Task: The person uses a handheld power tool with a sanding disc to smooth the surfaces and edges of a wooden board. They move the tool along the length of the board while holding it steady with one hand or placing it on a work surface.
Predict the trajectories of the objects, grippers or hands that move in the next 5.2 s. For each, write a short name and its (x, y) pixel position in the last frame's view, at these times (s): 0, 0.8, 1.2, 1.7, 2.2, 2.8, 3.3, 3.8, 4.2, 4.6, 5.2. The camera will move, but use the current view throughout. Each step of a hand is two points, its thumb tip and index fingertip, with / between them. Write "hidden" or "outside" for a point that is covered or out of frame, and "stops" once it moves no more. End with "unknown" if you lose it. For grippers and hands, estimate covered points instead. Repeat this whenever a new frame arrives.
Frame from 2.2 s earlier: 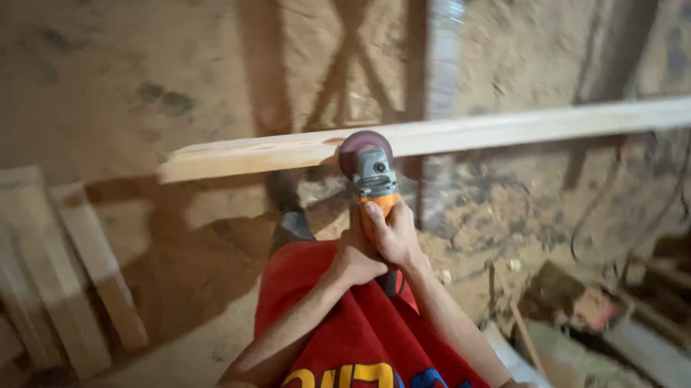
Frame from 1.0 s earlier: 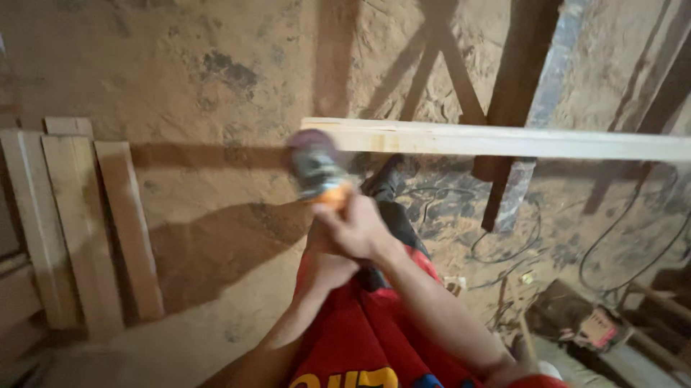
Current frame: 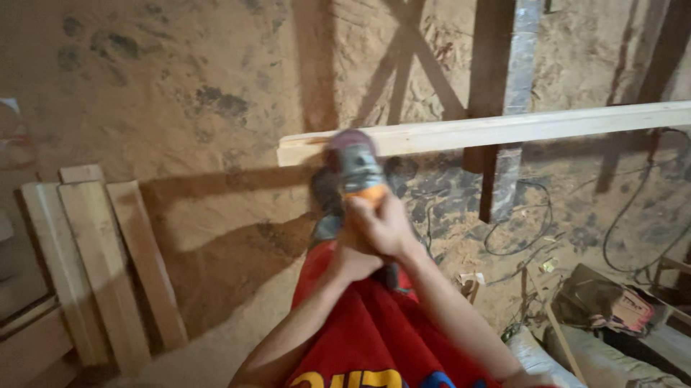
orange angle grinder with sanding disc: (366, 196) (422, 197) (485, 191) (427, 211) (471, 197) (312, 213) (439, 214) (540, 193) (545, 178) (434, 172) (356, 186)
left hand: (389, 252)/(371, 208) (451, 256)/(425, 207) (485, 252)/(465, 206) (445, 271)/(434, 235) (471, 254)/(457, 206) (366, 259)/(336, 221) (468, 268)/(445, 220) (549, 249)/(538, 202) (541, 235)/(525, 188) (448, 224)/(423, 180) (402, 233)/(368, 190)
right hand: (358, 203)/(360, 197) (416, 202)/(416, 196) (480, 189)/(470, 199) (435, 214)/(439, 198) (471, 195)/(461, 192) (308, 226)/(328, 208) (437, 219)/(437, 203) (545, 192)/(536, 186) (544, 174)/(525, 181) (429, 171)/(423, 171) (350, 194)/(357, 179)

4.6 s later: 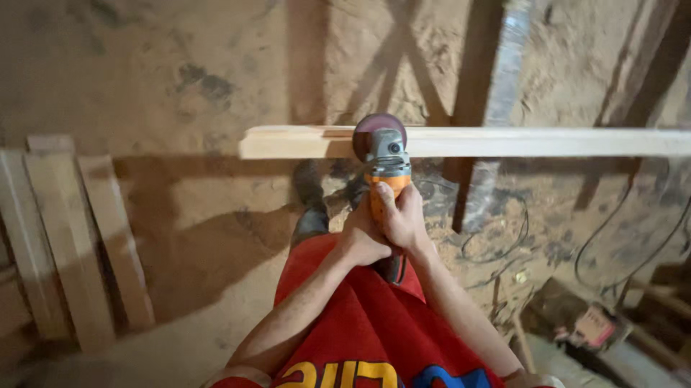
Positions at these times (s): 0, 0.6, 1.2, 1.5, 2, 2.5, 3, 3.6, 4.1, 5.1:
orange angle grinder with sanding disc: (389, 183) (301, 190) (494, 188) (586, 194) (602, 279) (588, 289) (633, 309) (668, 326) outside outside
long pale wooden board: (545, 141) (545, 141) (545, 141) (545, 141) (512, 107) (536, 110) (518, 129) (583, 132) (585, 168) (635, 165)
left hand: (398, 238)/(379, 189) (346, 244)/(316, 195) (499, 255)/(487, 197) (569, 254)/(551, 217) (436, 130)/(454, 80) (413, 139)/(423, 114) (418, 145)/(416, 111) (601, 158)/(607, 141) (642, 182)/(622, 172) (643, 184)/(653, 159)
right hand: (378, 183)/(376, 180) (287, 199)/(303, 182) (492, 189)/(485, 185) (583, 193)/(567, 190) (587, 275)/(590, 265) (572, 278)/(572, 273) (622, 303)/(625, 293) (657, 319)/(649, 313) outside outside

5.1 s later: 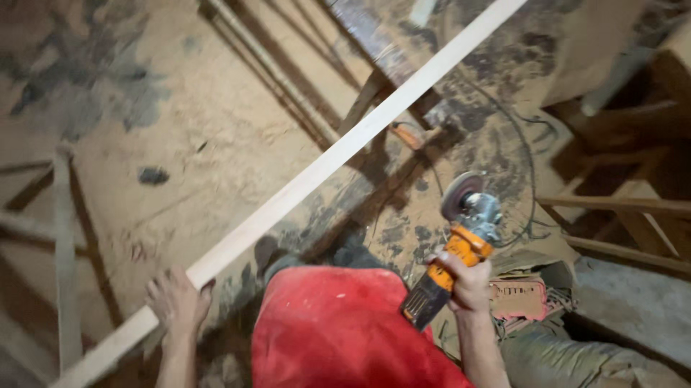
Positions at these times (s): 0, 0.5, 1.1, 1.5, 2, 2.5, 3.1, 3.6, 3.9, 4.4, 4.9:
orange angle grinder with sanding disc: (464, 246) (446, 230) (323, 244) (399, 193) (455, 142) (487, 96) (406, 161) (345, 196) (320, 214) (393, 183) (469, 124)
long pale wooden board: (270, 212) (245, 229) (234, 252) (242, 239) (279, 220) (280, 214) (270, 225) (245, 233) (245, 234) (255, 231) (281, 218)
left hand: (211, 284)/(179, 272) (258, 265)/(220, 252) (254, 245)/(242, 234) (261, 245)/(247, 228) (256, 244)/(244, 240) (249, 255)/(236, 245) (257, 254)/(242, 235) (250, 241)/(238, 224) (250, 239)/(240, 225) (262, 237)/(250, 223) (269, 231)/(253, 228)
right hand: (442, 253)/(449, 235) (424, 243)/(432, 224) (321, 263)/(336, 236) (386, 209)/(396, 192) (444, 157)/(447, 137) (469, 115)/(472, 108) (389, 174)/(404, 154) (334, 208)/(353, 186) (321, 229)/(336, 201) (385, 197)/(393, 173) (455, 140)/(462, 123)

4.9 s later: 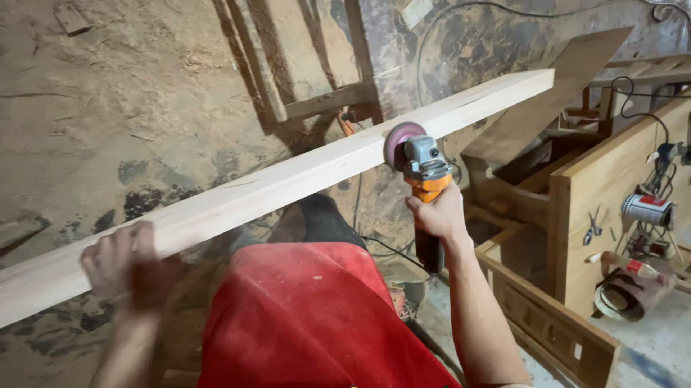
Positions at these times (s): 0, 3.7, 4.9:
orange angle grinder with sanding disc: (429, 186) (565, 96) (232, 243)
long pale wooden board: (189, 221) (232, 202) (88, 244)
left hand: (167, 234)/(145, 227) (185, 246)/(165, 225) (84, 275)/(53, 238)
right hand: (411, 198)/(422, 181) (548, 102)/(551, 97) (213, 264)/(252, 234)

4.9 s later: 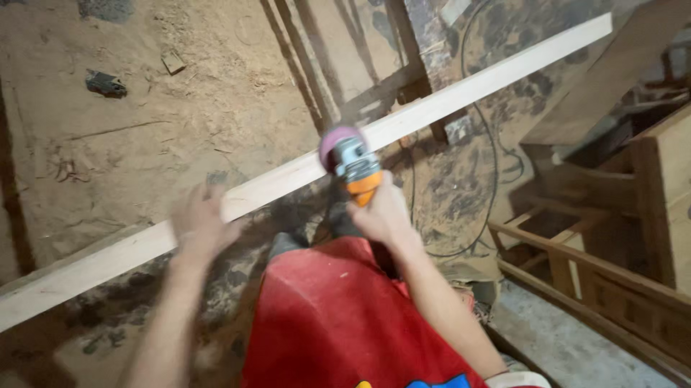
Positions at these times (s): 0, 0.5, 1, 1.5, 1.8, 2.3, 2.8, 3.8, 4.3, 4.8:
orange angle grinder with sanding disc: (363, 184) (424, 174) (527, 114) (435, 148) (347, 211) (159, 306) (278, 269) (270, 249) (135, 322) (129, 343)
long pale wooden board: (243, 198) (256, 198) (264, 208) (255, 199) (205, 224) (152, 255) (196, 244) (183, 237) (112, 272) (96, 282)
left hand: (240, 223)/(221, 193) (137, 277)/(120, 269) (167, 267)/(145, 253) (159, 275)/(126, 255) (145, 278)/(118, 256) outside (25, 347)/outside (5, 338)/outside outside outside
right hand: (349, 202)/(377, 178) (412, 189)/(428, 165) (507, 125)/(511, 113) (415, 159)/(433, 141) (326, 222)/(357, 200) (150, 337)/(190, 299) (259, 284)/(281, 257) (247, 259)/(277, 237) (109, 335)/(152, 307) (114, 363)/(149, 331)

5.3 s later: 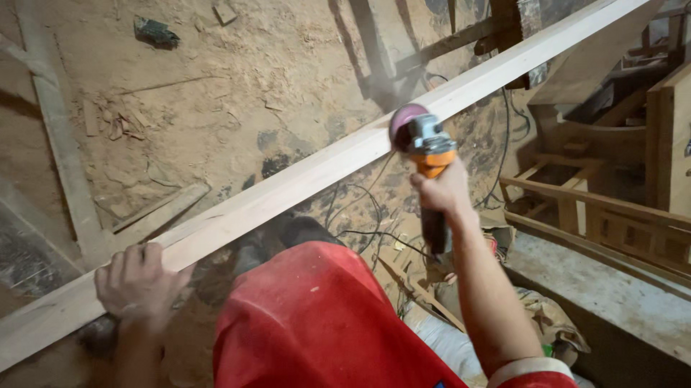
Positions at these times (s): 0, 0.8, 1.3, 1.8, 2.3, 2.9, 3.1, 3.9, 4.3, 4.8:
orange angle grinder with sanding disc: (432, 162) (378, 176) (271, 249) (170, 323) (174, 335) (360, 236) (339, 233) (138, 372) outside (201, 382)
long pale wooden board: (302, 178) (277, 189) (236, 222) (218, 236) (225, 245) (264, 227) (247, 232) (175, 271) (179, 286) (229, 270)
left hand: (189, 258)/(155, 261) (195, 252)/(155, 256) (130, 303)/(90, 276) outside (11, 385)/outside outside outside outside outside outside
right hand: (416, 176)/(430, 159) (361, 193)/(374, 169) (253, 269)/(283, 241) (162, 348)/(187, 310) (168, 362)/(192, 319) (341, 250)/(350, 231) (319, 244)/(329, 231) outside/(153, 358) outside outside/(212, 371)

